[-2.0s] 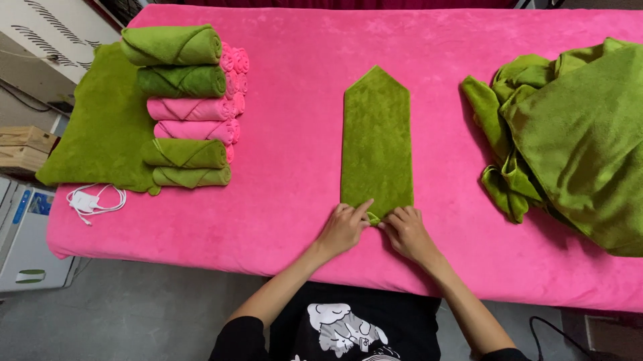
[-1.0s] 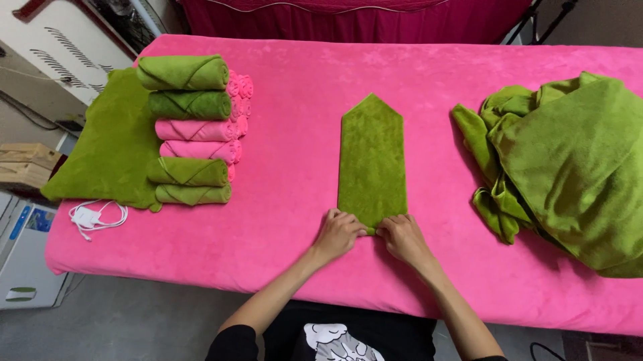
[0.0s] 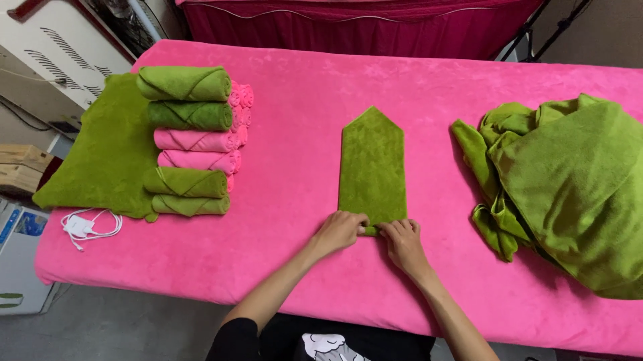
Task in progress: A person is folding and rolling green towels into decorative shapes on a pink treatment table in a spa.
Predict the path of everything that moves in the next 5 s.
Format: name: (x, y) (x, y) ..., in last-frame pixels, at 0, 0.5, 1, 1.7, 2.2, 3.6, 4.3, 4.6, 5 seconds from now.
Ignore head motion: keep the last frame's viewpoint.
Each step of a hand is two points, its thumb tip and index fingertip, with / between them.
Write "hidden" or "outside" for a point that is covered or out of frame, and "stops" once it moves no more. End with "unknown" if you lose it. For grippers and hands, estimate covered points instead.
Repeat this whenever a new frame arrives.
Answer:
green towel: (373, 174) (370, 173) (370, 171) (371, 168) (372, 170) (368, 155) (372, 154) stops
left hand: (361, 230)/(366, 228) (360, 230)/(361, 226) (358, 219)/(361, 220) (356, 220)/(357, 216) (361, 215)/(363, 213) (359, 190)/(361, 185) (364, 192)/(362, 187) (364, 186)/(363, 184) (363, 190)/(363, 177)
right hand: (383, 230)/(378, 225) (380, 231)/(377, 225) (378, 222)/(377, 220) (380, 217)/(378, 216) (400, 225)/(396, 213) (387, 191)/(378, 187) (387, 193)/(381, 187) (385, 187)/(381, 183) (385, 179)/(382, 177)

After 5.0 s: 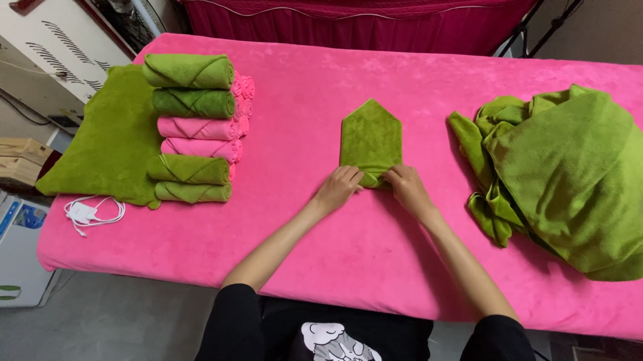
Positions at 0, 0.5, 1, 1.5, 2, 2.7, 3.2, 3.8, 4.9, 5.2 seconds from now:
green towel: (372, 147) (370, 146) (370, 145) (370, 143) (369, 140) (367, 137) (365, 134) (365, 130) (368, 118) (367, 113)
left hand: (362, 188)/(362, 175) (357, 181)/(359, 171) (359, 165)/(359, 165) (355, 168)/(359, 165) (353, 175)/(358, 156) (352, 148)/(354, 146) (355, 154)/(353, 141) (350, 150)/(350, 134) (337, 114)/(334, 108) (336, 115)/(332, 107)
right hand: (384, 177)/(381, 175) (382, 180)/(381, 174) (381, 168)/(378, 168) (378, 167)/(377, 159) (373, 167)/(374, 155) (373, 146)/(372, 145) (364, 153)/(373, 141) (368, 131)/(375, 140) (361, 109)/(367, 113) (361, 95)/(366, 97)

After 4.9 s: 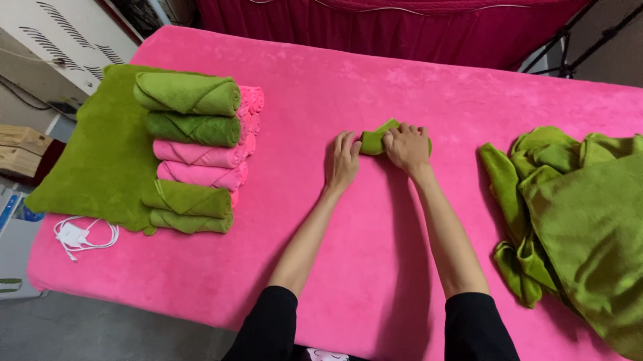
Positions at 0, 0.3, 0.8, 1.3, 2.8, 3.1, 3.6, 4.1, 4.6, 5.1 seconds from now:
green towel: (393, 141) (392, 134) (393, 137) (405, 177) (401, 213) (398, 210) (395, 209) (391, 209) stops
left hand: (360, 141)/(356, 132) (358, 140)/(354, 130) (376, 152)/(362, 127) (401, 192)/(414, 168) (404, 227)/(410, 203) (392, 209)/(400, 203) (387, 213)/(387, 210) (388, 209)/(385, 207) (391, 204)/(388, 199) (392, 196)/(391, 192)
right hand: (386, 133)/(392, 134) (387, 115)/(392, 115) (386, 118)/(396, 124) (454, 181)/(461, 171) (435, 212)/(444, 197) (418, 217)/(420, 205) (393, 215)/(399, 208) (392, 215)/(393, 206) (394, 207)/(398, 200) (406, 205)/(410, 195)

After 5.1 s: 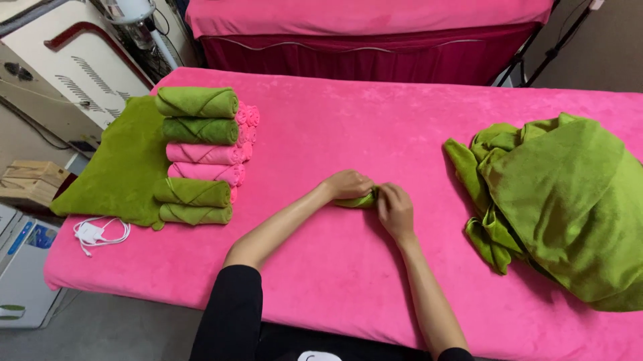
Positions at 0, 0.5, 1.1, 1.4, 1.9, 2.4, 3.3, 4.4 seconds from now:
green towel: (366, 199) (371, 197) (368, 229) (360, 225) (365, 218) (367, 210) (368, 201) (294, 165)
left hand: (370, 188)/(369, 186) (376, 202)/(381, 187) (368, 237)/(371, 219) (364, 213)/(366, 207) (363, 241)/(369, 205) (362, 228)/(372, 194) (362, 219)/(375, 193) (288, 187)/(295, 158)
right hand: (380, 191)/(382, 181) (398, 187)/(396, 175) (419, 194)/(405, 187) (406, 201)/(399, 196) (391, 217)/(391, 208) (381, 213)/(388, 195) (389, 189)/(385, 196) (413, 197)/(413, 190)

